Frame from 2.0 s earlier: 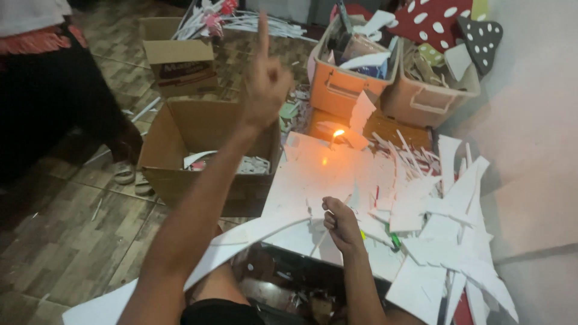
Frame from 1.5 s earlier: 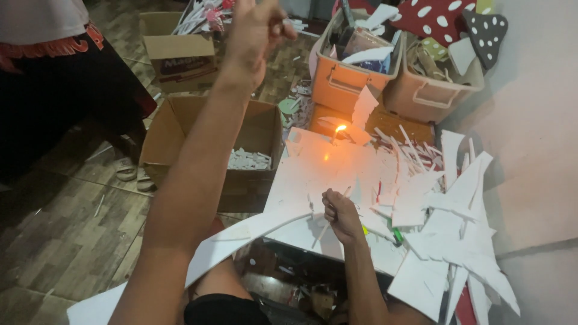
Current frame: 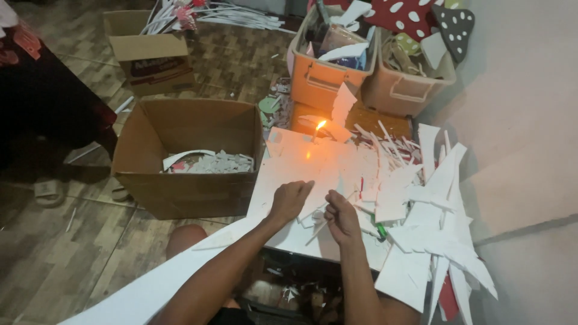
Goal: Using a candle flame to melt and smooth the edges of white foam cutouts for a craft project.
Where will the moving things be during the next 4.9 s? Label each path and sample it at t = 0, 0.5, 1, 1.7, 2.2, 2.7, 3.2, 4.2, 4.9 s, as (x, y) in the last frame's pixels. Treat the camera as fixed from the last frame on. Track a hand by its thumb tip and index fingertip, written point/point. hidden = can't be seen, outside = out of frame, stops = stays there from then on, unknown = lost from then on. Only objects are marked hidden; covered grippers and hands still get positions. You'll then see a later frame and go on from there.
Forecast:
long white foam sword cutout with winged guard: (249, 226) (249, 226) (249, 226) (249, 226) (262, 219) (247, 227) stops
left hand: (310, 180)/(304, 199) (327, 200)/(324, 193) (320, 194)/(315, 209) (320, 201)/(314, 165) (285, 193)/(276, 176) (289, 221)/(289, 204) (288, 218)/(288, 202) (292, 219)/(288, 204) (289, 216)/(293, 207)
right hand: (330, 192)/(334, 195) (335, 186)/(330, 209) (335, 188)/(333, 196) (343, 194)/(364, 175) (334, 194)/(333, 186) (316, 220)/(309, 206) (311, 221)/(307, 206) (312, 217)/(307, 204) (313, 215)/(308, 201)

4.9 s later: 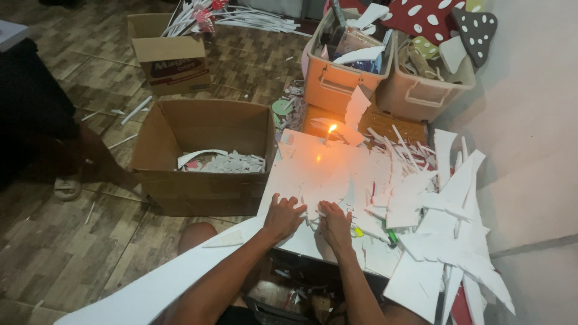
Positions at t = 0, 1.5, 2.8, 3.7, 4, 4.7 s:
long white foam sword cutout with winged guard: (254, 227) (255, 227) (277, 228) (276, 227) (273, 228) (276, 232)
thin white glue stick: hidden (335, 271) (323, 251) (321, 239) (312, 235) (322, 230)
left hand: (299, 218)/(303, 209) (296, 220)/(298, 210) (308, 220)/(305, 209) (288, 207)/(288, 204) (286, 211)/(284, 208) (291, 208)/(287, 209)
right hand: (324, 218)/(319, 204) (350, 230)/(339, 234) (336, 214)/(338, 208) (334, 199)/(328, 209) (318, 199)/(320, 209) (315, 197)/(322, 204)

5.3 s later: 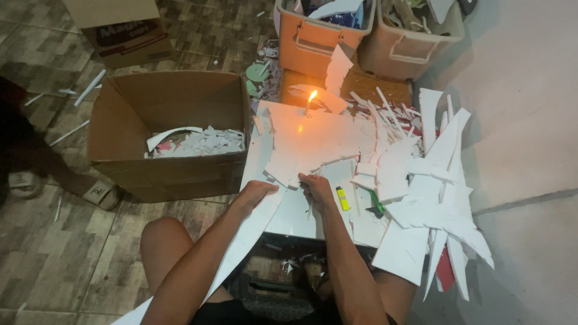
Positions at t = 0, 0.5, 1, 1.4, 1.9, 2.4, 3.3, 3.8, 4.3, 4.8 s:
left hand: (280, 188)/(274, 189) (288, 180)/(273, 180) (279, 174)/(278, 178) (254, 178)/(252, 174) (278, 192)/(271, 193) (276, 189)/(270, 192) (254, 176)/(252, 175) (248, 202)/(241, 204) (245, 235)/(242, 236) (259, 213)/(255, 211)
right hand: (299, 175)/(307, 183) (299, 176)/(307, 184) (299, 176)/(306, 183) (301, 177)/(307, 182) (301, 176)/(308, 182) (300, 177)/(305, 183) (303, 176)/(309, 183) (291, 180)/(298, 186) (283, 183)/(289, 189) (301, 166)/(304, 174)

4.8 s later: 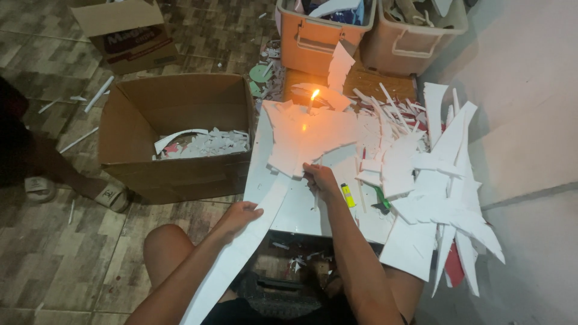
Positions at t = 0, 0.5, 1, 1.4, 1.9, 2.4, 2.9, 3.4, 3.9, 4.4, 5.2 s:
long white foam sword cutout with winged guard: (269, 204) (269, 210) (271, 205) (268, 226) (274, 206) (277, 208) (279, 211) (278, 212) (276, 212) stops
thin white glue stick: (315, 199) (311, 209) (312, 201) (315, 193) (319, 183) (324, 174) (320, 178) (320, 177) (320, 176) (323, 175) (317, 181)
left hand: (263, 212)/(259, 210) (261, 223)/(254, 221) (261, 221)/(259, 216) (255, 245)/(257, 246) (266, 214)/(261, 209) (266, 219)/(261, 215) (304, 198)/(295, 177) (300, 199)/(295, 178) (291, 192)/(294, 177) (283, 190)/(292, 176) (274, 173)/(263, 170)
right hand: (303, 164)/(306, 172) (298, 173)/(305, 180) (301, 169)/(300, 172) (296, 189)/(300, 195) (308, 170)/(310, 174) (310, 171)/(313, 176) (310, 177)/(318, 177) (310, 179)/(314, 177) (313, 180)/(312, 181) (314, 178)/(313, 180) (305, 178)/(311, 185)

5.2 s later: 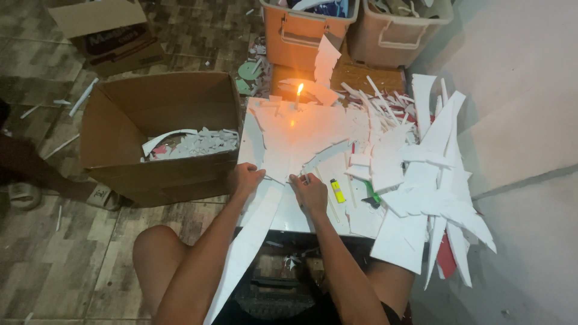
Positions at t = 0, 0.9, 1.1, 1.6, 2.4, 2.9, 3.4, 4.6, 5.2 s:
right hand: (294, 176)/(301, 182) (292, 176)/(301, 183) (292, 176)/(301, 183) (294, 175)/(301, 182) (301, 177)/(301, 184) (306, 176)/(299, 187) (298, 172)/(300, 183) (286, 177)/(300, 186) (294, 173)/(302, 185)

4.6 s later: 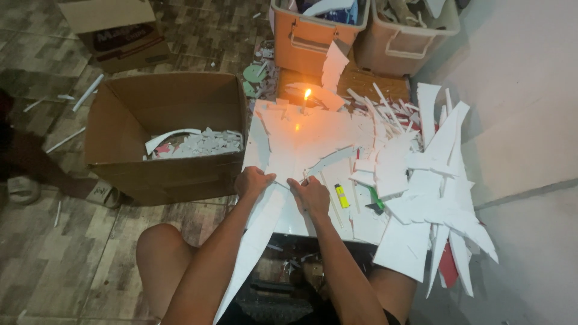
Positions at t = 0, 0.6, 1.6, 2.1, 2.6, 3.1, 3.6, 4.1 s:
long white foam sword cutout with winged guard: (267, 212) (268, 213) (269, 214) (267, 209) (283, 213) (265, 194) (228, 209) (232, 215)
thin white glue stick: (305, 180) (310, 180) (311, 181) (316, 180) (313, 179) (310, 177) (323, 137) (331, 110)
left hand: (273, 177)/(261, 176) (267, 174)/(263, 174) (267, 175)/(264, 174) (267, 171)/(260, 170) (294, 171)/(273, 153) (286, 186)/(273, 158) (255, 177)/(254, 174) (255, 187)/(256, 184)
right hand: (291, 180)/(304, 189) (298, 176)/(305, 188) (300, 176)/(306, 188) (306, 173)/(306, 189) (317, 174)/(319, 185) (330, 171)/(296, 163) (319, 160)/(307, 152) (331, 112)/(334, 111)

